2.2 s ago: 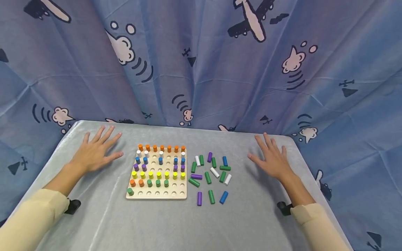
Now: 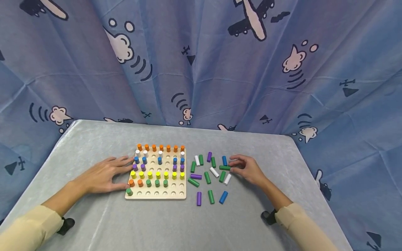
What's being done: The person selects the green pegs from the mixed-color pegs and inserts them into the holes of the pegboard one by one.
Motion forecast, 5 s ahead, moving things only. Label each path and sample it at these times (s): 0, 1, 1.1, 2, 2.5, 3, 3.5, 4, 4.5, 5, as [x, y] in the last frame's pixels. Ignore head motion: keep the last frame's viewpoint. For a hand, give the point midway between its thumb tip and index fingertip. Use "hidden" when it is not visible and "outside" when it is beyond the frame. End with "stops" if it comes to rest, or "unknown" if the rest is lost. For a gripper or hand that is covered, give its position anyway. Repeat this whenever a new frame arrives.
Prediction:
green cylindrical peg: [225, 168] [226, 167] [226, 167] [223, 167] [221, 166] [218, 165] [202, 170] [187, 174] [179, 179] [175, 181]
right hand: [236, 164] [236, 164] [237, 164] [231, 162] [227, 162] [223, 161] [208, 166] [193, 171] [185, 175] [181, 176]

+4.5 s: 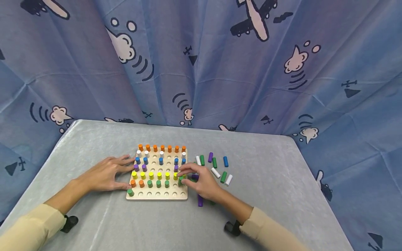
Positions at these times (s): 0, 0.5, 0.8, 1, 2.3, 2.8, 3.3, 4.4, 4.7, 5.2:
right hand: [187, 176] [182, 176] [181, 177] [181, 178] [230, 170] [230, 170] [230, 171] [232, 171] [232, 170] [227, 173]

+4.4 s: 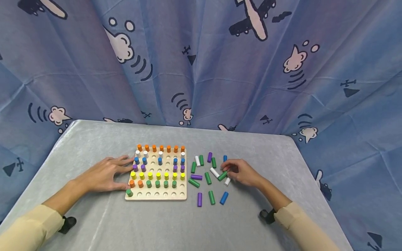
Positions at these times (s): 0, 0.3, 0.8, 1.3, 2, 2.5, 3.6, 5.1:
green cylindrical peg: [222, 176] [223, 175] [220, 177] [218, 177] [202, 178] [191, 179] [182, 184] [182, 184]
right hand: [231, 171] [231, 170] [226, 173] [223, 173] [209, 172] [198, 174] [190, 179] [216, 191]

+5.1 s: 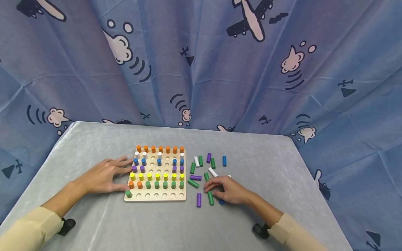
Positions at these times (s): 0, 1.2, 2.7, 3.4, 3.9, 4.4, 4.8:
green cylindrical peg: [210, 199] [208, 196] [172, 183] [150, 190] [142, 192] [137, 193] [137, 192]
right hand: [215, 191] [216, 190] [178, 179] [155, 186] [147, 187] [142, 188] [142, 188]

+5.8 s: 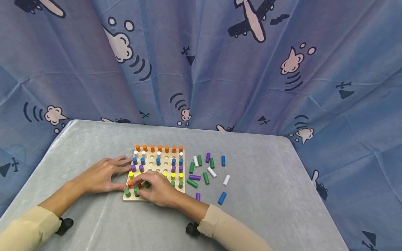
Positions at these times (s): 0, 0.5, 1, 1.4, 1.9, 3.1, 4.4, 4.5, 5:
green cylindrical peg: [212, 162] [212, 162] [212, 162] [212, 162] [212, 162] [212, 163] [213, 163] [213, 163] [202, 165]
right hand: [142, 188] [140, 191] [143, 189] [142, 190] [176, 170] [218, 158] [219, 158] [219, 159] [207, 163]

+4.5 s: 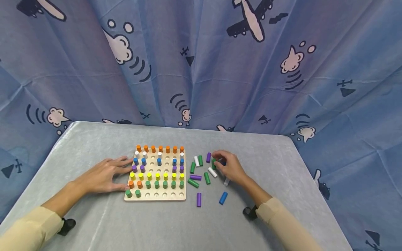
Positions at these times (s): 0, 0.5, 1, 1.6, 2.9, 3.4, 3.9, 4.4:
green cylindrical peg: [214, 163] [203, 165] [184, 172] [160, 181] [145, 192] stops
right hand: [219, 159] [208, 163] [190, 168] [164, 180] [149, 190] [149, 191] [165, 181] [200, 165]

